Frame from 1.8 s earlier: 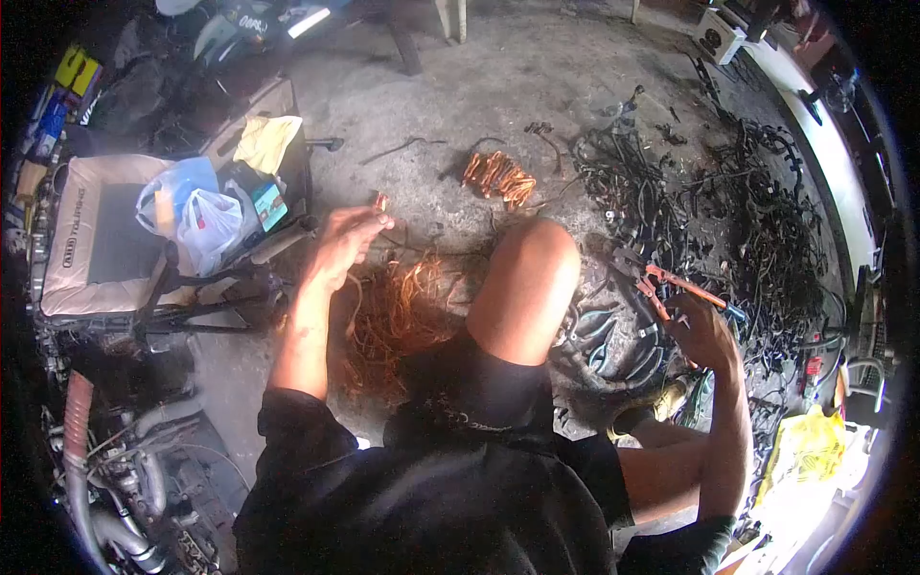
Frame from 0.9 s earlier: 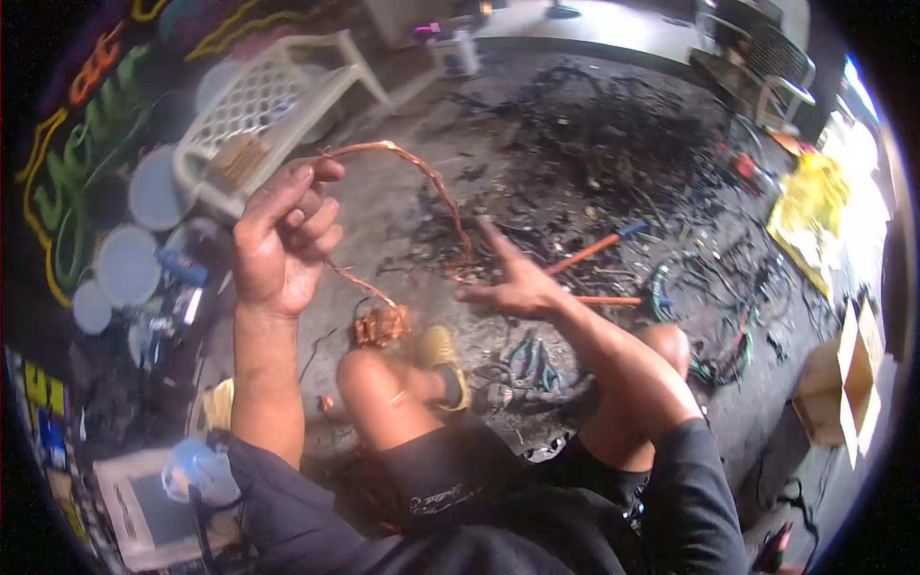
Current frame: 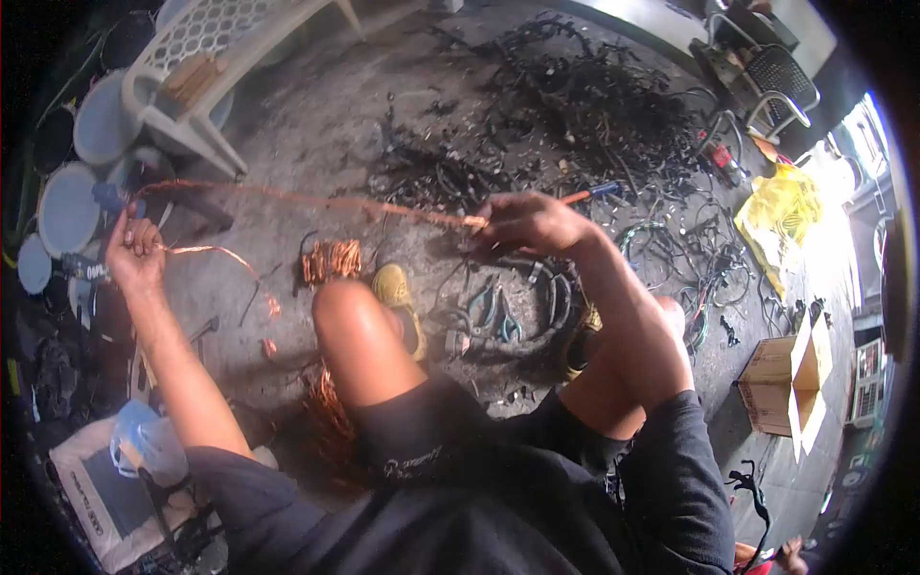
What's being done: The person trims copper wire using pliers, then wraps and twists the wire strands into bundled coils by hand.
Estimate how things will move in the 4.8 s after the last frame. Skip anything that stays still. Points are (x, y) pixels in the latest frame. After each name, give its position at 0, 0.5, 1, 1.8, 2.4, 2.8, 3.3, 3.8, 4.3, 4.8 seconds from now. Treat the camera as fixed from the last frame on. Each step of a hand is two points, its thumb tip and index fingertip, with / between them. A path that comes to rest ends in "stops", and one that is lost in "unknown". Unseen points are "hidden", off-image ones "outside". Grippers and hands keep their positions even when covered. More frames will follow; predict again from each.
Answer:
stripped copper wire strands: (309, 198) (409, 177) (390, 206) (359, 255) (336, 292) (352, 322) (353, 316) (364, 315) (376, 314) (371, 296)
dark-handled pliers: (483, 305) (483, 305) (496, 306) (516, 307) (381, 230) (377, 221) (378, 221) (410, 222) (411, 238) (446, 273)
left hand: (122, 213)/(129, 205) (231, 236)/(221, 218) (397, 241)/(403, 224) (325, 213)/(337, 216) (332, 214)/(333, 207) (363, 223)/(366, 217) (366, 225)/(368, 217) (373, 218)/(377, 216) (367, 214)/(371, 208) (340, 212)/(348, 213)
right hand: (487, 233)/(479, 232) (492, 186)/(478, 189) (399, 215)/(382, 219) (510, 318)/(521, 321) (439, 294)/(403, 230) (425, 288)/(388, 239) (398, 239)/(410, 238) (413, 238)/(424, 226) (427, 286)/(399, 244) (466, 281)/(470, 242)

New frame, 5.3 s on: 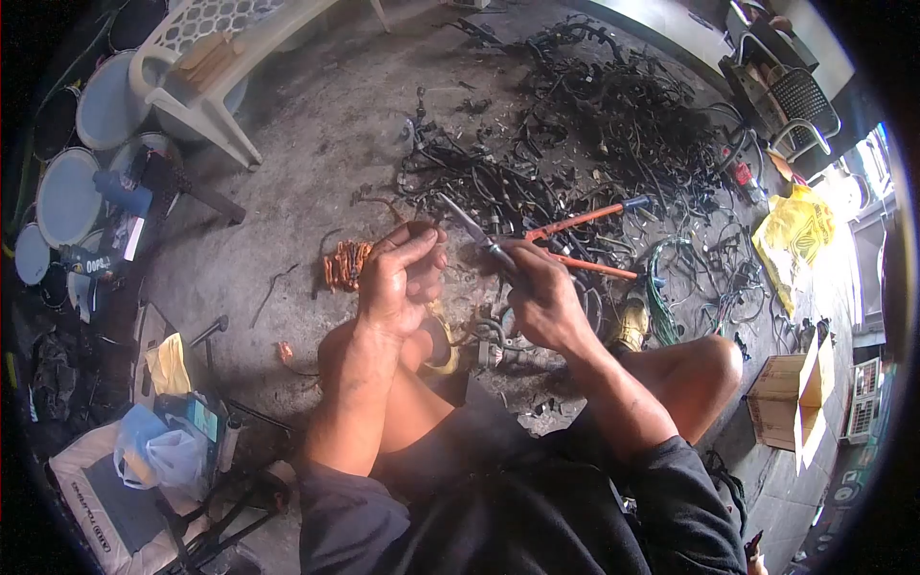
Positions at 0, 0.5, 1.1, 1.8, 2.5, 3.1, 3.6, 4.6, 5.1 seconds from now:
stripped copper wire strands: (443, 325) (439, 312) (439, 290) (344, 277) (322, 284) (455, 242) (434, 194) (372, 87) hidden
dark-handled pliers: (489, 244) (492, 237) (582, 166) (494, 248) (537, 323) (558, 338) stops
left hand: (425, 230)/(435, 233) (430, 235)/(431, 236) (433, 244)/(434, 250) (318, 258)/(323, 256) (289, 277)/(300, 272) (285, 69)/(318, 66) (141, 13)/(170, 0) unknown
right hand: (524, 288)/(490, 260) (510, 277)/(494, 269) (565, 230)/(552, 212) (512, 263)/(511, 259) (536, 336)/(542, 328) (539, 295)/(522, 270) (559, 290)/(556, 279) (513, 283)/(499, 271) unknown

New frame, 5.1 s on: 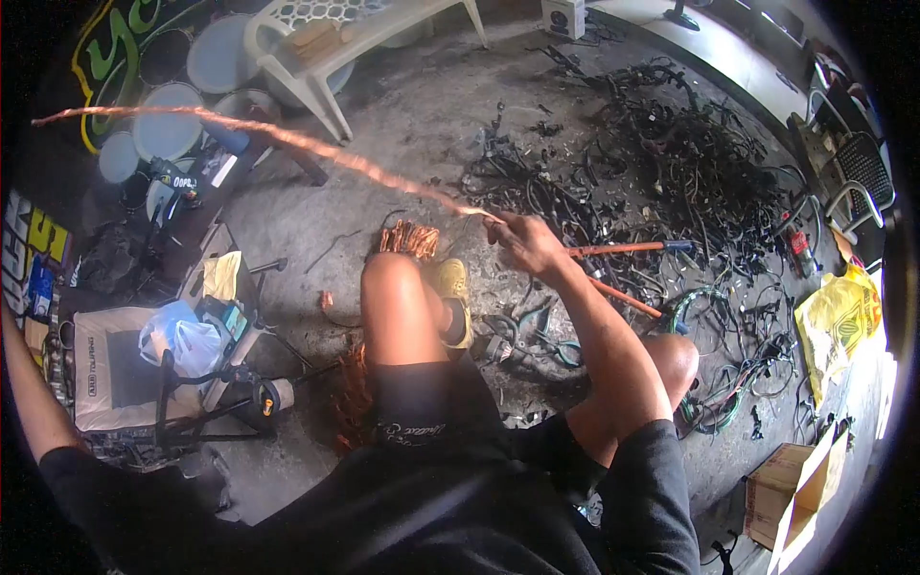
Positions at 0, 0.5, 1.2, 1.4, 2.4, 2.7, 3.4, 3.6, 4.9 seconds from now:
stripped copper wire strands: hidden hidden (519, 207) (536, 249) (366, 359) (371, 366) (353, 354) (352, 347) (335, 180)

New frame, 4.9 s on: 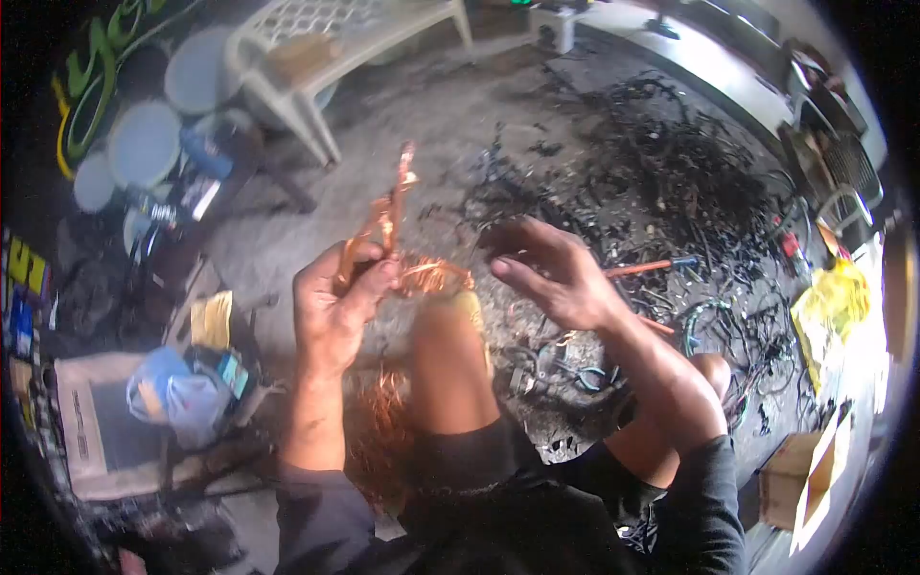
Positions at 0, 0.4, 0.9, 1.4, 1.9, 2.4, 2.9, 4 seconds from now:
stripped copper wire strands: (385, 230) (640, 213) (642, 219) (638, 210) (634, 214) (625, 268) (629, 250) (652, 271)
left hand: (388, 267)/(379, 255) (636, 231)/(632, 224) (638, 237)/(630, 230) (616, 210)/(630, 216) (631, 224)/(637, 231) (621, 245)/(629, 239) (620, 245)/(601, 253) (630, 225)/(638, 249)
right hand: (501, 265)/(498, 239) (676, 193)/(667, 175) (689, 228)/(687, 210) (648, 220)/(636, 217) (647, 225)/(650, 210) (645, 260)/(640, 239) (653, 266)/(662, 263) (676, 214)/(661, 214)

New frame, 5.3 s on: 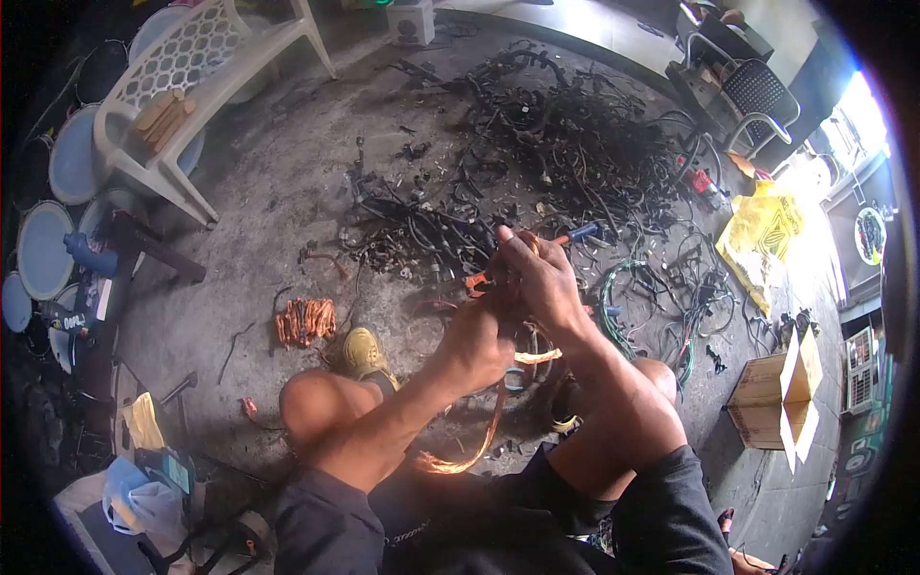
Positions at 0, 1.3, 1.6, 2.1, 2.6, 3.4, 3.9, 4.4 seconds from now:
stripped copper wire strands: (517, 338) (321, 273) (329, 272) (386, 296) (428, 294) (428, 307) (441, 318) (425, 288)
dark-handled pliers: hidden (495, 377) (501, 368) (492, 266) (487, 303) (482, 308) (492, 312) (469, 296)
left hand: (520, 310)/(522, 304) (314, 257)/(327, 270) (323, 253)/(336, 275) (382, 286)/(384, 318) (410, 306)/(425, 326) (403, 301)/(397, 343) (417, 324)/(415, 365) (423, 309)/(412, 341)
right hand: (507, 229)/(499, 266) (505, 389)/(505, 373) (509, 375)/(511, 368) (540, 316)/(503, 274) (536, 355)/(491, 292) (534, 350)/(492, 308) (546, 349)/(499, 311) (515, 328)/(498, 306)

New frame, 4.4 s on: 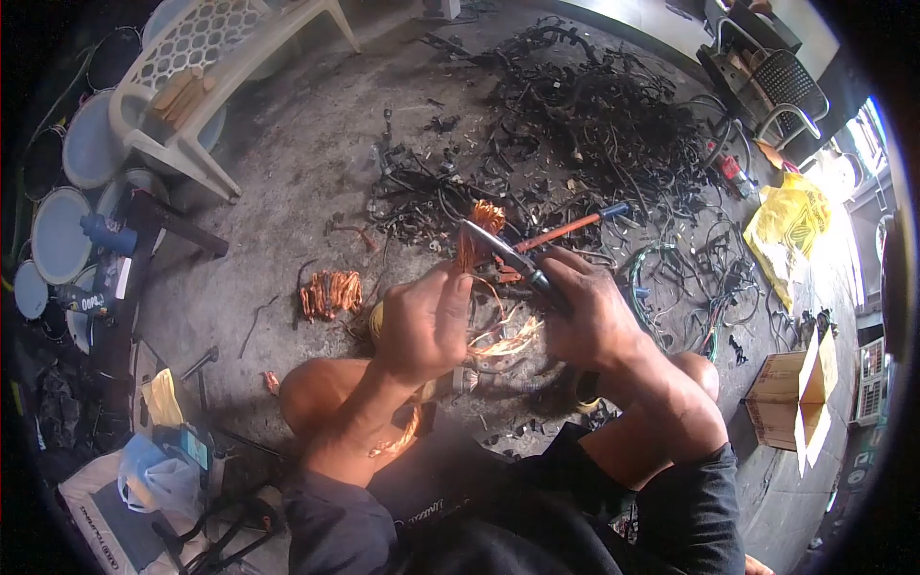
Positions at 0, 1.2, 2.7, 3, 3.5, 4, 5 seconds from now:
stripped copper wire strands: (469, 259) (479, 262) (475, 256) (409, 222) (420, 260) (440, 349) (402, 266)
dark-handled pliers: (525, 267) (532, 268) (520, 259) (512, 273) (540, 363) stops
left hand: (467, 280)/(453, 315) (473, 282)/(456, 302) (468, 274)/(446, 284) (418, 242)/(405, 265) (429, 254)/(418, 288) (479, 296)/(500, 311) (495, 328)/(515, 283)
right hand: (556, 304)/(541, 280) (565, 315)/(541, 285) (547, 306)/(532, 291) (525, 315)/(515, 303) (542, 240)/(545, 202) (521, 308)/(504, 289) (521, 326)/(510, 316)

